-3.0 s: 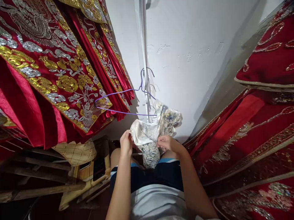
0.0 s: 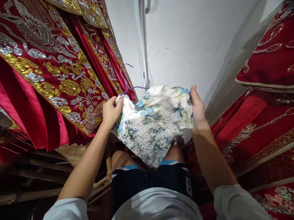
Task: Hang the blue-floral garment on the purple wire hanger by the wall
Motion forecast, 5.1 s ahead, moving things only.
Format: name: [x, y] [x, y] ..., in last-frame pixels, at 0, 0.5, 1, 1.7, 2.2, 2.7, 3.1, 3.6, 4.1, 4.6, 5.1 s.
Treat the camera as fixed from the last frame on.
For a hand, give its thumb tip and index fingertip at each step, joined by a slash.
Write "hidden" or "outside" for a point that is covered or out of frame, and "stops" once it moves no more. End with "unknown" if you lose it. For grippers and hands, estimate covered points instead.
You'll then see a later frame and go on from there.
blue-floral white garment: [154, 122] [110, 158] [145, 126] [137, 128] [144, 125] [141, 126] [146, 128] [152, 132] [157, 146] [150, 143] [148, 132]
purple wire hanger: [133, 90] [123, 116] [146, 88] [146, 95] [146, 95] [146, 95] [146, 95] [146, 95] [146, 95] [146, 95] [155, 100]
right hand: [190, 90]/[173, 95] [166, 117]/[161, 122] [185, 100]/[184, 108] [148, 134]/[149, 141] [151, 141]/[151, 147] [150, 100]/[149, 105] [148, 111]/[149, 116] [158, 136]/[163, 142] [156, 145]/[150, 141] [160, 117]/[160, 113] [165, 113]/[171, 117]

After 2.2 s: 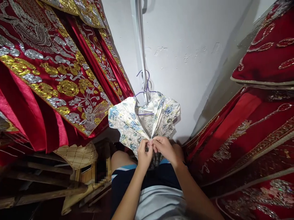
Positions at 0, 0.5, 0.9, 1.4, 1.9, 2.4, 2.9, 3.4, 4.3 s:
blue-floral white garment: [143, 124] [140, 125] [146, 128] [151, 131] [157, 145] [150, 142] [147, 131] [151, 132] [156, 126]
purple wire hanger: [146, 97] [146, 97] [146, 97] [146, 97] [146, 97] [146, 97] [154, 99] [152, 96] [148, 94]
left hand: [150, 144]/[151, 146] [147, 140]/[148, 139] [133, 96]/[134, 98] [129, 127]/[130, 133] [158, 135]/[160, 131] [128, 145]/[123, 148] [122, 113]/[123, 113] [127, 106]/[129, 109] [131, 102]/[131, 98]
right hand: [151, 140]/[151, 146] [149, 99]/[148, 104] [147, 110]/[148, 116] [158, 135]/[162, 140] [156, 144]/[150, 140] [160, 116]/[159, 113] [164, 112]/[170, 116] [170, 107]/[181, 95] [175, 109]/[172, 107]

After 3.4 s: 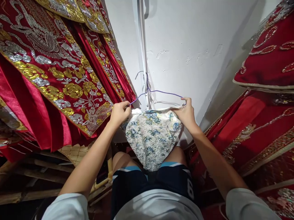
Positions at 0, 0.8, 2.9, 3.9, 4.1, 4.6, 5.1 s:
blue-floral white garment: [152, 134] [156, 128] [136, 132] [138, 131] [138, 130] [139, 131] [141, 127]
purple wire hanger: [153, 99] [148, 97] [143, 99] stops
left hand: [128, 109]/[130, 111] [132, 105]/[132, 100] unknown
right hand: [171, 109]/[182, 98] [176, 112]/[173, 110] [146, 144]/[150, 154] [155, 149]/[156, 154] [154, 149]/[153, 152] [153, 147]/[152, 152] [153, 152]/[150, 157]

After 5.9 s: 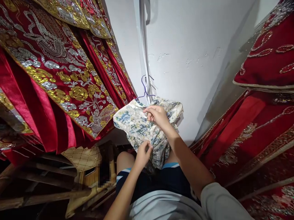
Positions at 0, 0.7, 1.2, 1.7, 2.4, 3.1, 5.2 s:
blue-floral white garment: [147, 128] [144, 128] [152, 134] [156, 154] [153, 146] [147, 139] [159, 119]
purple wire hanger: [146, 96] [146, 96] [146, 96] [146, 96] [146, 96] [153, 102] [144, 90]
left hand: [152, 145]/[151, 147] [111, 100]/[115, 106] [125, 135]/[127, 134] [156, 133]/[157, 136] [136, 156]/[133, 160] [120, 115]/[124, 114] [130, 103]/[128, 109]
right hand: [147, 109]/[144, 113] [153, 130]/[152, 135] [161, 137]/[162, 144] [158, 135]/[145, 142] [164, 123]/[156, 116] [159, 119]/[163, 122] [195, 85]/[183, 88]

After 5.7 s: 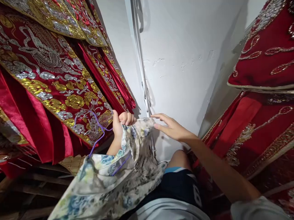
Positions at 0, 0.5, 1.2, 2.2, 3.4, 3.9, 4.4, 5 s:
blue-floral white garment: [117, 174] [154, 133] [149, 138] [144, 137] [152, 131] [152, 131] [156, 130] [159, 141]
purple wire hanger: [104, 136] [158, 95] [149, 106] stops
left hand: [113, 109]/[123, 122] [121, 129]/[130, 126] [135, 153]/[134, 150] [137, 156]/[132, 151] [160, 156]/[159, 160] [128, 107]/[130, 108] [130, 134]/[131, 138] [137, 139]/[138, 141]
right hand: [155, 128]/[149, 123] [200, 102]/[196, 106] [177, 137]/[175, 139] [151, 151]/[154, 155] [154, 113]/[151, 115] [153, 126]/[156, 130] [161, 142]/[164, 145] [168, 149]/[172, 152]

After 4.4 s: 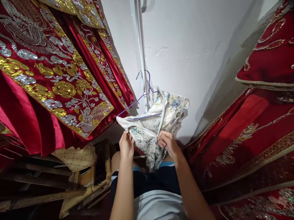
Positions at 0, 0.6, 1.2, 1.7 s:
blue-floral white garment: [154, 125] [156, 136] [151, 158] [148, 141]
left hand: [127, 128]/[128, 132] [133, 133]/[135, 136] [145, 142]/[151, 145] [120, 139]/[121, 142]
right hand: [158, 137]/[161, 141] [165, 145]/[168, 148] [150, 153]/[145, 147] [154, 113]/[154, 114]

